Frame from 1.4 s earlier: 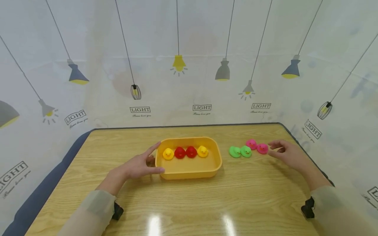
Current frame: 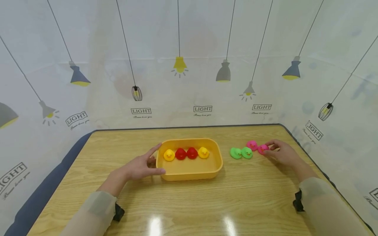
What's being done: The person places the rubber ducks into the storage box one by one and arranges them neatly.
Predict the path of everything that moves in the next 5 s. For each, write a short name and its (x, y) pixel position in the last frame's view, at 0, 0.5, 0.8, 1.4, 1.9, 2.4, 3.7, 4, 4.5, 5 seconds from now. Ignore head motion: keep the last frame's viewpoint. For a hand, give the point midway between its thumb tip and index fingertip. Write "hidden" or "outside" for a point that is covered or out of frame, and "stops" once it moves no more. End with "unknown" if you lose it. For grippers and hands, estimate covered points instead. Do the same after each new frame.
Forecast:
pink rubber duck: (263, 149) (264, 150) (264, 149) (262, 148) (237, 152) (213, 155) (173, 165) (171, 166) stops
right hand: (260, 147) (262, 148) (262, 148) (258, 147) (236, 151) (213, 155) (175, 164) stops

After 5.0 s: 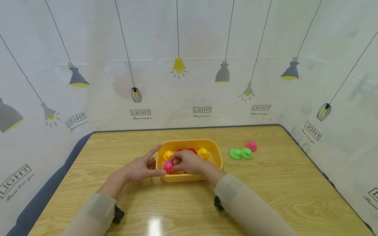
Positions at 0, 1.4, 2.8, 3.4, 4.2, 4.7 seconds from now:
right hand: (172, 165) (224, 158) (248, 152) (245, 152) (247, 153) (241, 155)

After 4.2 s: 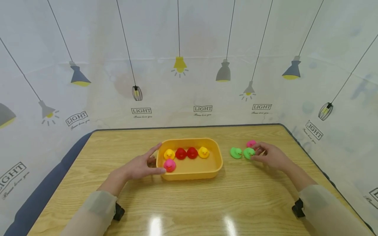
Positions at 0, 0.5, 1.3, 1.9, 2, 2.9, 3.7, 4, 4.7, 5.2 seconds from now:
green rubber duck: (249, 153) (241, 154) (209, 157) (190, 159) (188, 160) (183, 165) stops
right hand: (248, 152) (241, 154) (211, 157) (193, 158) (191, 159) (184, 164) (184, 163) (184, 163) (194, 160) (211, 159)

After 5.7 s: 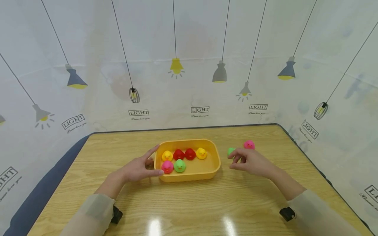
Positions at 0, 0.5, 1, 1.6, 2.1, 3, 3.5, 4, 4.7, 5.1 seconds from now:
pink rubber duck: (249, 145) (249, 145) (249, 145) (249, 145) (249, 145) (250, 145) (247, 146) (234, 148) (212, 153) (201, 157)
right hand: (228, 161) (243, 157) (252, 146) (251, 143) (248, 143) (247, 143) (245, 144) (233, 147) (212, 152) (202, 157)

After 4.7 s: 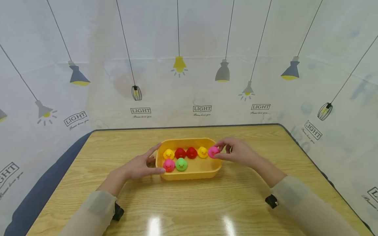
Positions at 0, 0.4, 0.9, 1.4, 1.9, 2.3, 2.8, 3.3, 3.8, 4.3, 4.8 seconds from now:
pink rubber duck: (214, 152) (203, 157) (195, 157) (195, 159) (195, 163) stops
right hand: (214, 152) (203, 156) (196, 156) (195, 157) (195, 162) (195, 163) (194, 161) (195, 161) (195, 161) (195, 161) (202, 153)

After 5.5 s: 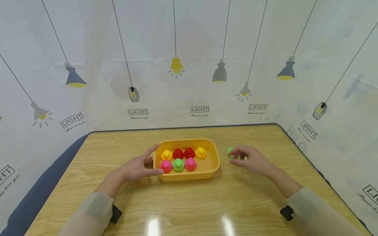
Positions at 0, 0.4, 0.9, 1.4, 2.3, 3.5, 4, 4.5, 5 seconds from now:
green rubber duck: (230, 151) (230, 151) (230, 151) (230, 151) (232, 152) (216, 149) (207, 152) (204, 159) (203, 163)
right hand: (228, 157) (240, 160) (243, 156) (236, 151) (233, 151) (217, 148) (209, 151) (205, 157) (205, 161)

